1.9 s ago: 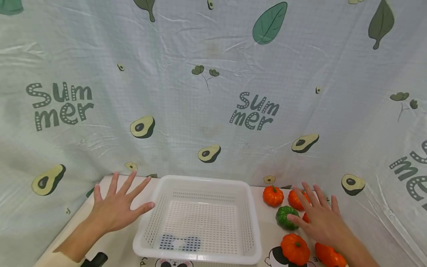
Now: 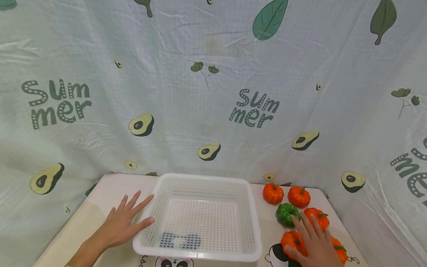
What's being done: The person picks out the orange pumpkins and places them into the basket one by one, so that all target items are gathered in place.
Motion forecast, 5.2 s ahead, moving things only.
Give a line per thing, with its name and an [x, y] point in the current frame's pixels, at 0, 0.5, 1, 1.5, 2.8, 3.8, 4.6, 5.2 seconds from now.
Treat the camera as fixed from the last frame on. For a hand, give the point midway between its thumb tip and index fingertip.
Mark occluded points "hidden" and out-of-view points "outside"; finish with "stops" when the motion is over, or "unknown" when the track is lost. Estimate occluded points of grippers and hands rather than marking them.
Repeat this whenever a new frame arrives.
small orange pumpkin: [293, 244] [293, 244] [293, 244] [294, 245] [289, 233] [279, 215] [266, 206] [254, 202]
right hand: [284, 230] [283, 236] [284, 240] [289, 244] [285, 231] [275, 212] [261, 204] [248, 201]

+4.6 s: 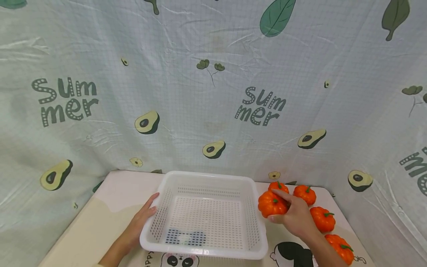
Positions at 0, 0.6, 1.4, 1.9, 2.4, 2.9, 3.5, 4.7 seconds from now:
small orange pumpkin: [272, 205] [259, 201] [240, 200] [227, 198] [216, 197] [209, 195] [201, 194] [191, 192]
right hand: [267, 203] [254, 199] [234, 198] [221, 197] [210, 195] [202, 194] [196, 192] [186, 191]

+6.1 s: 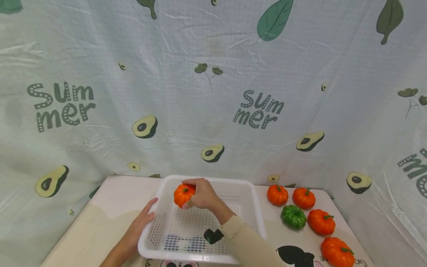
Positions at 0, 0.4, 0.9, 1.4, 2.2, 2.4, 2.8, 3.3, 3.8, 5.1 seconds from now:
small orange pumpkin: [185, 195] [184, 195] [182, 196] [182, 196] [180, 200] [181, 200] [181, 200] [181, 202] [180, 203] [180, 207]
right hand: [180, 195] [179, 195] [178, 196] [177, 196] [176, 201] [176, 201] [177, 202] [178, 202] [179, 202] [178, 208]

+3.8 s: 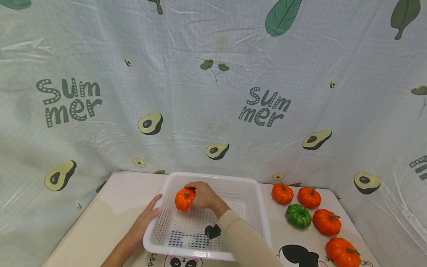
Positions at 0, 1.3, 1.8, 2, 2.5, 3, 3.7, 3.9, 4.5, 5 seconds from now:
right hand: [184, 199] [182, 204] [182, 204] [182, 200] [192, 187] [212, 174] [235, 168] [241, 168] [258, 168] [269, 171]

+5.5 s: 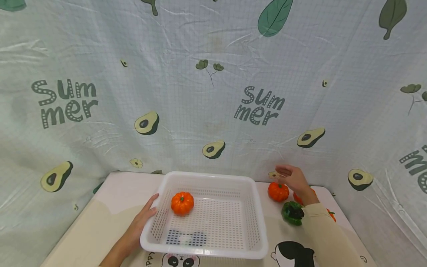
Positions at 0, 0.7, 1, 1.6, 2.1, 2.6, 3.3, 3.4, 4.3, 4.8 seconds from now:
small orange pumpkin: [278, 191] [278, 191] [278, 191] [279, 188] [279, 182] [279, 180] [270, 178] [269, 178] [263, 178] [260, 178]
right hand: [273, 173] [277, 180] [276, 184] [275, 187] [274, 181] [273, 178] [265, 175] [265, 175] [258, 175] [255, 175]

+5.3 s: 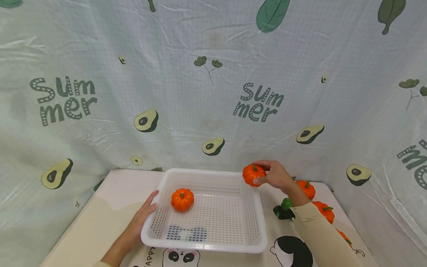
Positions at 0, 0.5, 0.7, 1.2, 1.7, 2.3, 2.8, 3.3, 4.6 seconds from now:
small orange pumpkin: [254, 175] [249, 176] [247, 176] [242, 177] [234, 178] [230, 179] [224, 181] [221, 182] [214, 186]
right hand: [250, 172] [246, 173] [244, 174] [238, 175] [231, 176] [226, 178] [220, 181] [217, 181] [209, 185]

